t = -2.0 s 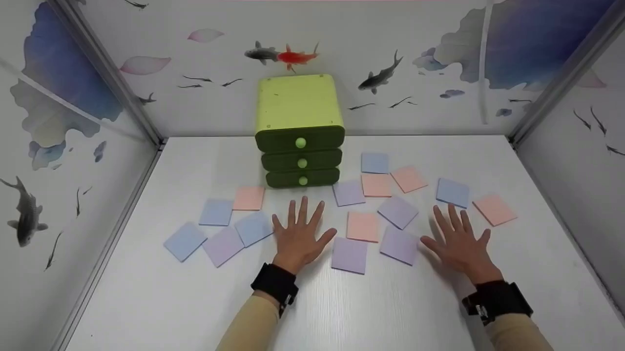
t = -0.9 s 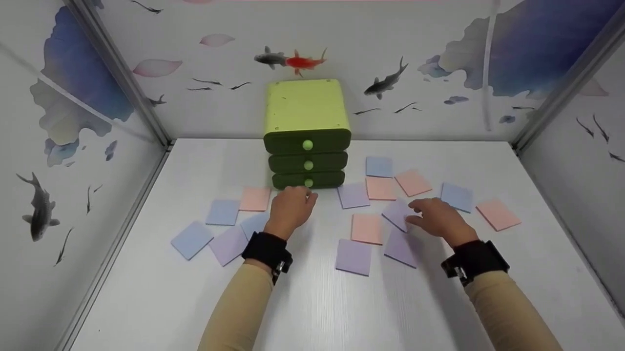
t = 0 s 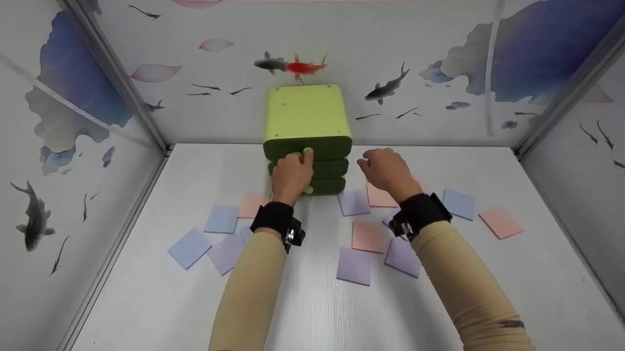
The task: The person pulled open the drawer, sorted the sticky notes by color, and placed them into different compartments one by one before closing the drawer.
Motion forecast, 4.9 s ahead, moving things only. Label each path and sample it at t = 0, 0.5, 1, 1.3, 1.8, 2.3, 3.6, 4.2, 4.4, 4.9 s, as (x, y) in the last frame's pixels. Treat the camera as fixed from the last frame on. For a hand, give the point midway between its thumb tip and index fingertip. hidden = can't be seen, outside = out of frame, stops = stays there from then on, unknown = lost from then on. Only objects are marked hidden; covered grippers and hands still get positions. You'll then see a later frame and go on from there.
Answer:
dark green drawer: (308, 147) (308, 147) (307, 149) (308, 152) (308, 159) (309, 165) (310, 174) stops
left hand: (315, 162) (315, 161) (316, 163) (316, 166) (316, 175) (317, 186) (316, 203) stops
right hand: (366, 167) (357, 147) stops

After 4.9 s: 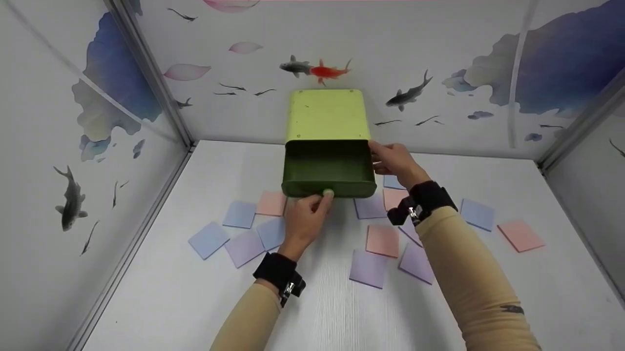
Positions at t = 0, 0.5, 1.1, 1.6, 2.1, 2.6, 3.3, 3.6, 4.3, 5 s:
pink sticky note pad: (271, 203) (271, 203) (271, 203) (271, 203) (271, 203) (271, 203) (275, 201) (274, 198) (262, 172) (267, 142)
left hand: (334, 206) (327, 224) (277, 218) (277, 206) (280, 200) (281, 201) (280, 199) (280, 191) (264, 167) (269, 134)

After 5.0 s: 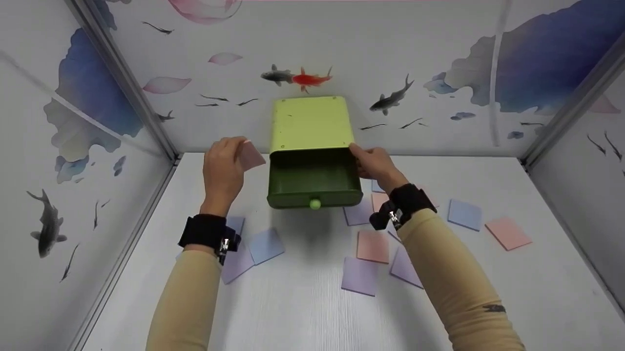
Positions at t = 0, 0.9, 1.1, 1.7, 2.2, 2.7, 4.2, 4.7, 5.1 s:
pink sticky note pad: (249, 156) (293, 165) (297, 172) (299, 179) (298, 181) stops
left hand: (252, 146) (301, 153) (305, 158) (303, 171) (303, 175) (305, 175) (279, 142) stops
right hand: (356, 153) (357, 153) (357, 152) (355, 154) (357, 153) (356, 153) (399, 193) (400, 211) (400, 220)

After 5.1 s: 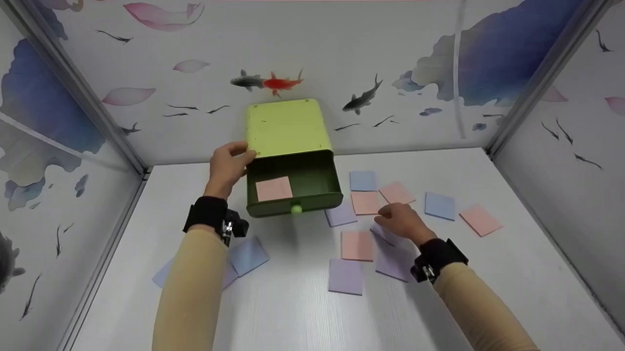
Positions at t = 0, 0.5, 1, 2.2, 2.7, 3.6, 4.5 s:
pink sticky note pad: (356, 246) (356, 246) (353, 246) (357, 246) (362, 240) (366, 192) (324, 163)
right hand: (380, 217) (363, 235) (356, 244) (358, 232) (363, 226) (371, 179) (323, 150)

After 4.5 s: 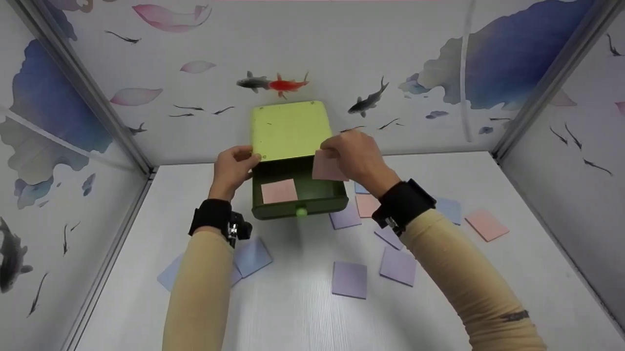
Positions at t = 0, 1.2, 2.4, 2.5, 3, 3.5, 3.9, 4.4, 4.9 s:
pink sticky note pad: (329, 166) (314, 189) stops
right hand: (329, 153) (316, 182) (323, 177) (326, 176) (351, 167) (372, 193) (372, 204) (367, 210) (364, 212)

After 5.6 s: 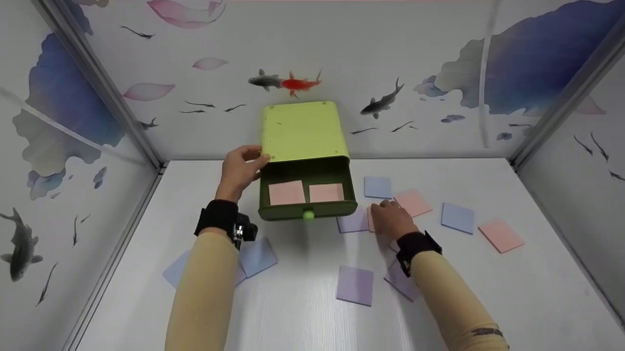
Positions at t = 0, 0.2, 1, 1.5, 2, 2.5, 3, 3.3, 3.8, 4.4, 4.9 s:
pink sticky note pad: (376, 218) (376, 220) (377, 218) (379, 221) (381, 223) (385, 210) (384, 188) (375, 177) (335, 164) (284, 192) (281, 194)
right hand: (381, 221) (383, 223) (381, 220) (382, 209) (382, 211) (384, 194) (380, 169) (370, 158) (336, 146) (286, 177) (287, 186)

